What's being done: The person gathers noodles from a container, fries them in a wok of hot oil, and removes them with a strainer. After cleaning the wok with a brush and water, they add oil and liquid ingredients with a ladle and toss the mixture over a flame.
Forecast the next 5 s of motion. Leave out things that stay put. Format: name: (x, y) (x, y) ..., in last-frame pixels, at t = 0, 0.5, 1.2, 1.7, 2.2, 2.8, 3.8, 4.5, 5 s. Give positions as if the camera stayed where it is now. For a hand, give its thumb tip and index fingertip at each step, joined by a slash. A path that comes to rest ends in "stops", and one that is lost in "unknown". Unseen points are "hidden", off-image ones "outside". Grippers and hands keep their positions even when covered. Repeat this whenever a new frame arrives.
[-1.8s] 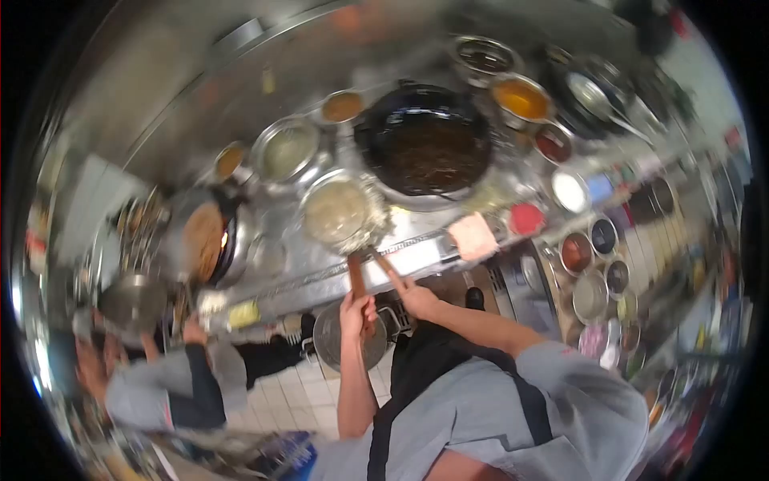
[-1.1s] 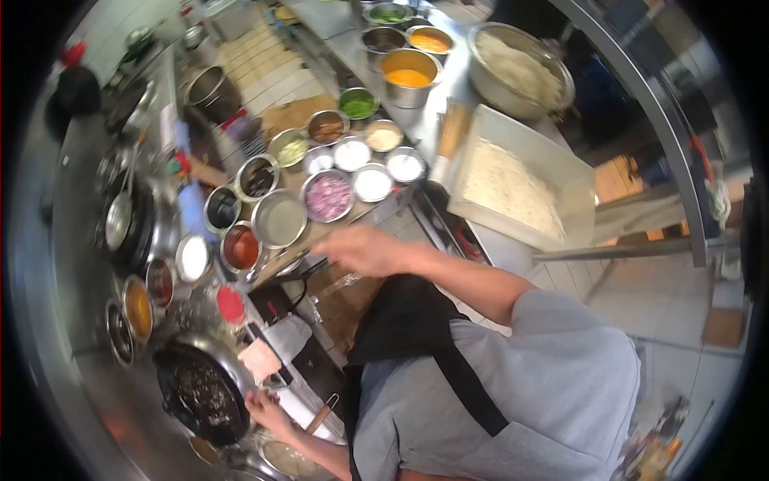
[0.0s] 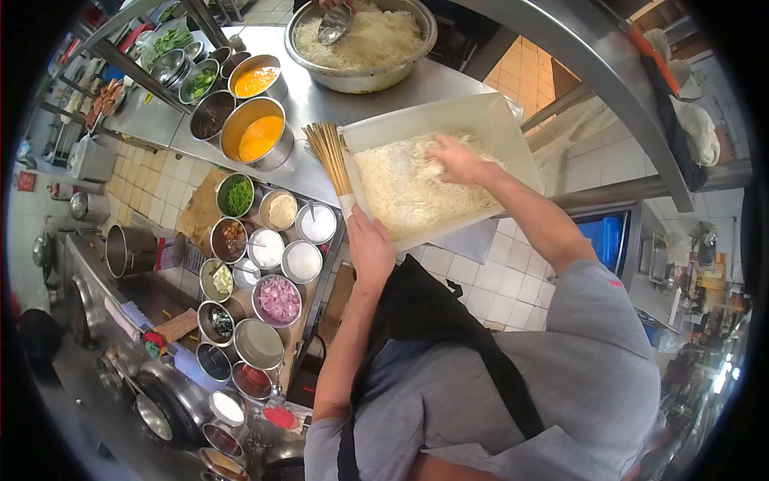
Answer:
handful of thin white noodles: hidden hidden hidden hidden (429, 159) (439, 161) (434, 138) (464, 87) (237, 419)
left hand: (377, 222)/(355, 206) (379, 220)/(356, 203) (377, 221)/(355, 204) (377, 220)/(355, 203) (377, 223)/(354, 206) (377, 222)/(354, 206) (387, 381)/(367, 379) (379, 404)/(365, 399) (384, 437)/(376, 433)
right hand: (443, 182)/(428, 159) (423, 198)/(431, 161) (439, 167)/(443, 135) (437, 219)/(414, 170) (453, 174)/(434, 146) (436, 188)/(434, 145) (444, 162)/(444, 134) (459, 126)/(448, 115) (261, 479)/(258, 472)

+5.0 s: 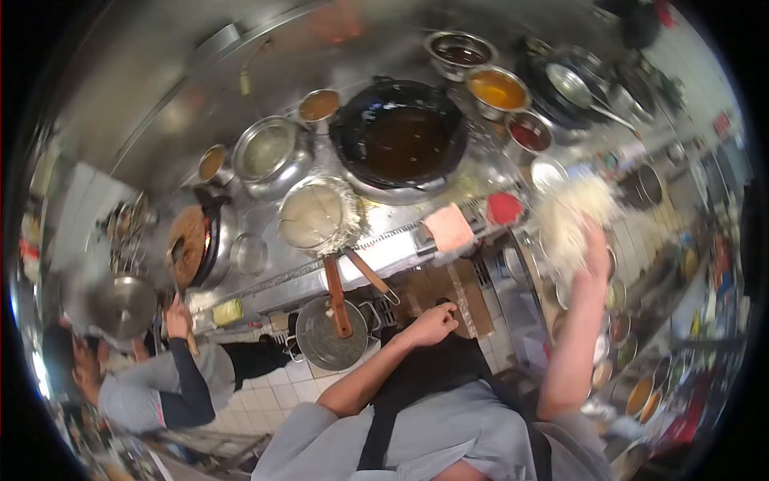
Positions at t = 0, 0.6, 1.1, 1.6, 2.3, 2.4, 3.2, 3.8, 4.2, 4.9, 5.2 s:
large wire strainer with thick wooden handle: (321, 216) (321, 216) (320, 221) (306, 183) (617, 330) (629, 403) outside outside outside (649, 480) (648, 442)
fine mesh skimmer with slim wooden handle: (311, 215) (311, 215) (303, 200) (376, 143) (613, 369) (610, 431) outside outside outside outside outside
handful of thin white noodles: (573, 216) (409, 138) stops
clump of crispy white noodles: (329, 218) (329, 218) (322, 223) (308, 186) (626, 359) (634, 425) outside outside (621, 478) hidden hidden
left hand: (456, 322)/(454, 308) (325, 332)/(321, 329) (336, 288)/(339, 289) (305, 302)/(309, 302) (546, 404)/(545, 389) (579, 440)/(576, 427) outside (634, 467)/(633, 466) (623, 441)/(631, 447) (634, 465)/(635, 463) (613, 443)/(612, 445)
right hand: (582, 218)/(573, 208) (394, 182)/(404, 190) (367, 276)/(375, 270) (412, 262)/(415, 261) (553, 457)/(551, 444) outside/(550, 473) outside outside outside outside outside

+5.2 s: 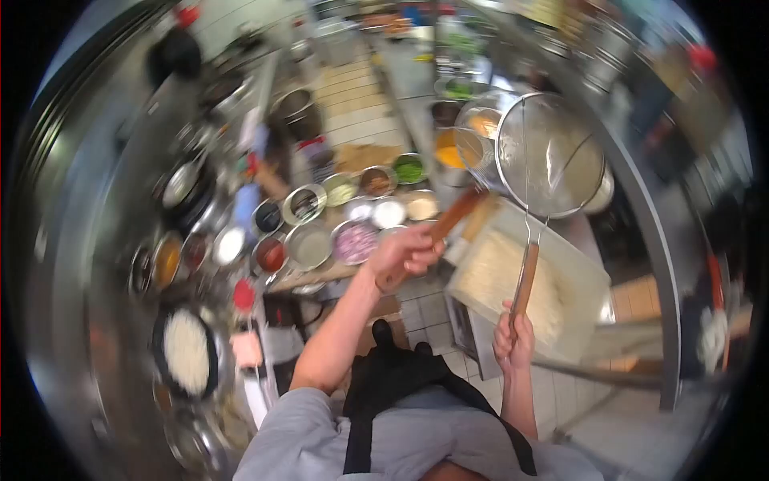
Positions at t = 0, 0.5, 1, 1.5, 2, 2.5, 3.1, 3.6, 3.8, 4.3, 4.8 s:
large wire strainer with thick wooden handle: (490, 142) (167, 342) (145, 401) (149, 372) (143, 369) (146, 388) (144, 390) (134, 354) (147, 344) (129, 361) (138, 367)
fine mesh skimmer with slim wooden handle: (550, 155) (156, 300) (143, 361) (162, 328) (138, 338) (153, 376) (149, 371) (156, 354) (161, 350) (150, 352) (151, 361)
left hand: (428, 238)/(442, 232) (230, 427)/(225, 413) (196, 427)/(192, 424) (202, 390)/(192, 392) (189, 391)/(186, 390) (200, 415)/(193, 414) (194, 422)/(188, 419) (180, 408)/(166, 403) (184, 407)/(171, 399) (171, 417)/(160, 413) (178, 417)/(170, 414)
right hand: (525, 314)/(508, 303) (255, 332)/(254, 319) (187, 344)/(179, 334) (201, 322)/(205, 324) (183, 326)/(177, 320) (199, 352)/(185, 346) (189, 341)/(178, 336) (183, 310)/(173, 312) (189, 307)/(180, 308) (184, 306)/(176, 307) (187, 315)/(180, 316)

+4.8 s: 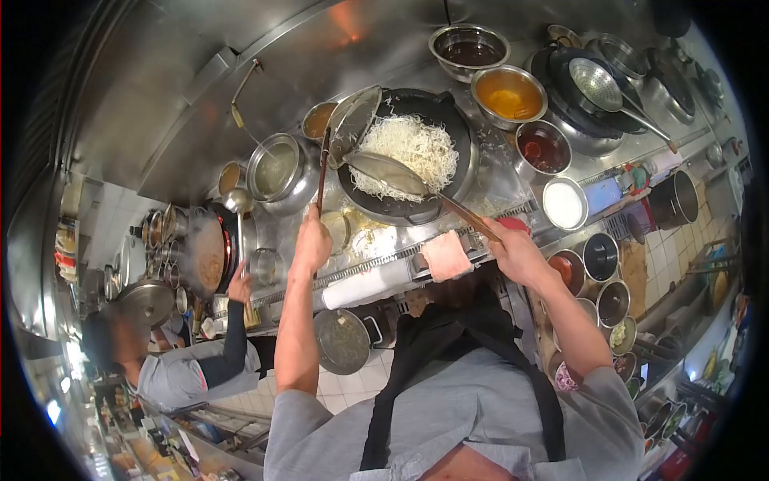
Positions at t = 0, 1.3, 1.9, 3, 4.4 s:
large wire strainer with thick wooden handle: (353, 125) (347, 154) (351, 141) (360, 159) (360, 153)
fine mesh skimmer with slim wooden handle: (384, 172) (450, 126) (407, 110) (349, 136) (408, 117)
handful of thin white noodles: (406, 155) (410, 161) (412, 158) (398, 164) (372, 151)
left hand: (318, 228)/(314, 206) (348, 254)/(343, 244) (348, 232)/(345, 225) (362, 208)/(361, 209) (338, 222)/(350, 217)
right hand: (495, 244)/(485, 219) (477, 227)/(485, 207) (483, 174)/(476, 152) (402, 221)/(403, 193) (470, 248)/(479, 216)

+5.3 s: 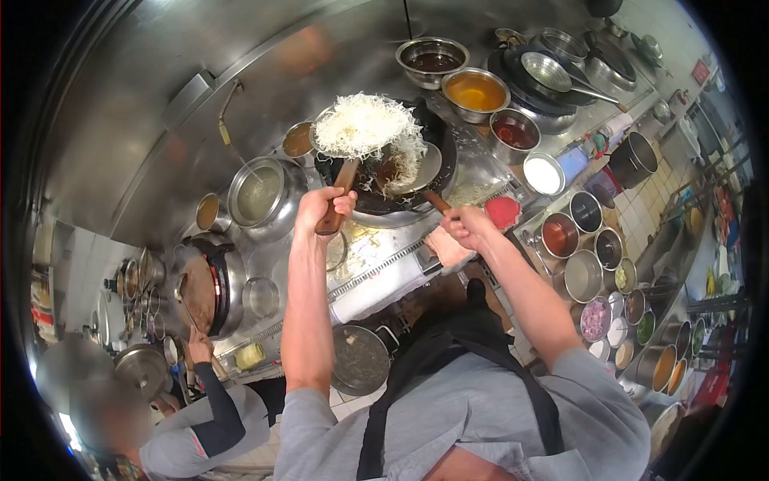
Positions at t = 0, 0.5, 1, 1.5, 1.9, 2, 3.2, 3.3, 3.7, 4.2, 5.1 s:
large wire strainer with thick wooden handle: (359, 130) (336, 128) (328, 154) (369, 154) (374, 128) (372, 112) (361, 102) (362, 114) (381, 136) (369, 119) (359, 90)
fine mesh skimmer with slim wooden handle: (408, 166) (399, 145) (387, 111) (359, 136) (433, 98) (438, 125) (412, 109) (421, 96) (384, 108) (445, 112) (399, 114)
handful of thin white noodles: (367, 126) (340, 129) (325, 166) (370, 153) (380, 121) (380, 103) (374, 91) (374, 105) (389, 131) (378, 112) (372, 78)
left hand: (339, 189)/(351, 186) (325, 186)/(333, 187) (342, 211)/(343, 214) (370, 220)/(376, 215) (370, 206)/(373, 198) (364, 191)/(370, 184) (361, 181)/(363, 172) (366, 197)/(368, 190) (393, 214)/(393, 208) (378, 204)/(380, 199) (355, 172)/(359, 163)
right hand: (448, 214)/(445, 212) (443, 201)/(442, 197) (435, 192)/(437, 173) (457, 207)/(444, 173) (500, 165)/(494, 145) (494, 186)/(487, 180) (483, 162)/(474, 154) (489, 154)/(482, 142) (489, 160)/(470, 133) (507, 164)/(498, 157) (459, 160)/(458, 164)

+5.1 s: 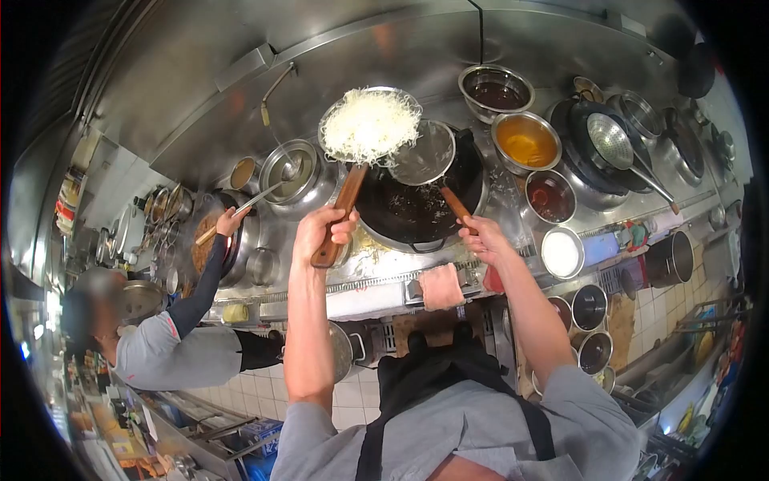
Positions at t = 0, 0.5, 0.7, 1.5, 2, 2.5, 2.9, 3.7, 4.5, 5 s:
large wire strainer with thick wooden handle: (370, 126) (379, 158) (379, 154) (358, 153) (398, 135) (600, 353) outside outside hidden hidden
fine mesh skimmer with slim wooden handle: (421, 153) (435, 134) (363, 73) (384, 24) (411, 179) (576, 351) outside outside outside hidden
handful of thin white noodles: (370, 126) (378, 158) (375, 154) (345, 153) (388, 136) (600, 409) hidden outside stops
left hand: (340, 211)/(352, 200) (366, 242)/(371, 236) (368, 242)/(371, 236) (331, 240)/(339, 233) (337, 237)/(348, 228) (440, 388)/(460, 361) outside outside outside outside
right hand: (465, 218)/(464, 222) (494, 194)/(490, 167) (490, 160)/(480, 124) (419, 83)/(420, 85) (429, 272)/(431, 262) (494, 429)/(505, 409) outside outside outside outside

